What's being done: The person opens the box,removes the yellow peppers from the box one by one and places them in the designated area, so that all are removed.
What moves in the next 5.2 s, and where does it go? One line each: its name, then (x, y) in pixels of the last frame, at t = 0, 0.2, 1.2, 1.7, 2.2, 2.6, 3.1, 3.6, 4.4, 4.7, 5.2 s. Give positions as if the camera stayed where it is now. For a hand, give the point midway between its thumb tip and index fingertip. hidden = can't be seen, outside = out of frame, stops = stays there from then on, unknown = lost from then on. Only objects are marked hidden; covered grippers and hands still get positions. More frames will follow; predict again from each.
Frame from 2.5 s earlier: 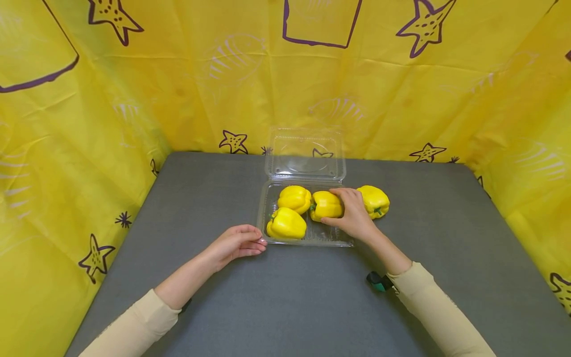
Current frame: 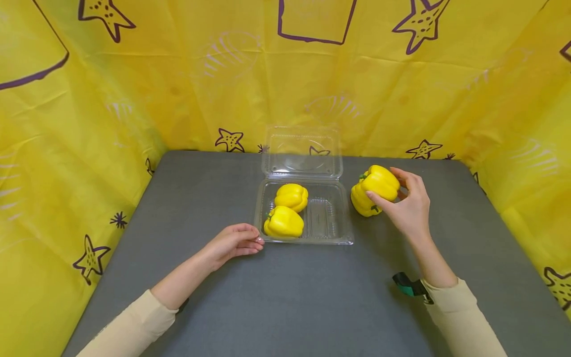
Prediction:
yellow bell pepper: (380, 184) (392, 184) (407, 192) (401, 196) stops
right hand: (380, 181) (392, 180) (411, 188) (404, 191) (402, 192) (403, 192) (406, 179) (364, 179) (300, 219) (294, 222) (290, 226)

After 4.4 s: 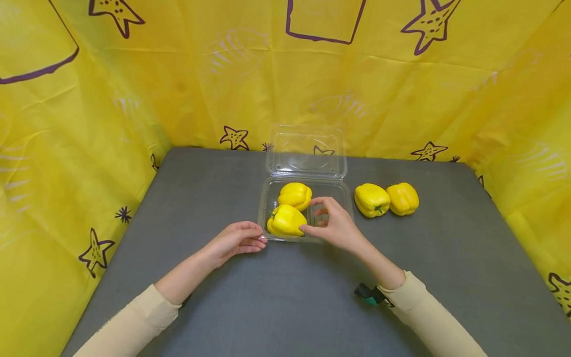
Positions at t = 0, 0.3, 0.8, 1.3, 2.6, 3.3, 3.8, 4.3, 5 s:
yellow bell pepper: (287, 221) (287, 221) (288, 221) (287, 220) (329, 202) (375, 191) (405, 188) (434, 188) (439, 195)
right hand: (303, 218) (298, 221) (293, 224) (291, 226) (335, 206) (383, 195) (417, 192) (447, 193) (450, 200)

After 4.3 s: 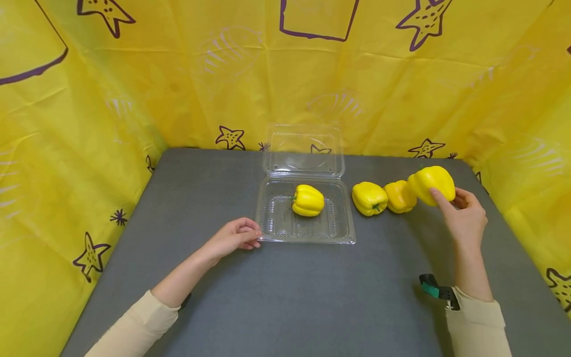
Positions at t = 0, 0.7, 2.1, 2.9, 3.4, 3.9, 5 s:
yellow bell pepper: (432, 185) (437, 192) (432, 200) stops
right hand: (444, 191) (448, 197) (448, 200) (428, 176) (391, 175) (359, 182) (319, 194)

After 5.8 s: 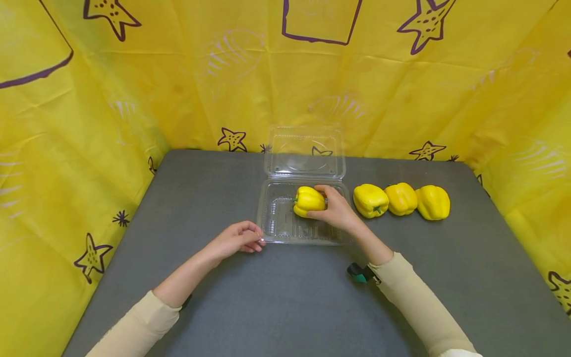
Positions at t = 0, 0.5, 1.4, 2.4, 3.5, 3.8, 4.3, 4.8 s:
yellow bell pepper: (310, 202) (309, 203) (314, 201) (335, 196) (404, 189) (425, 189) (453, 191) (470, 193)
right hand: (309, 201) (308, 204) (314, 202) (337, 196) (410, 190) (432, 190) (459, 192) (475, 194)

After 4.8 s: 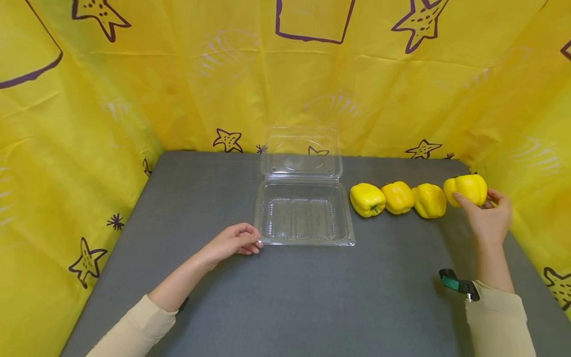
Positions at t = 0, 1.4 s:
yellow bell pepper: (466, 191) (458, 203)
right hand: (471, 192) (464, 203)

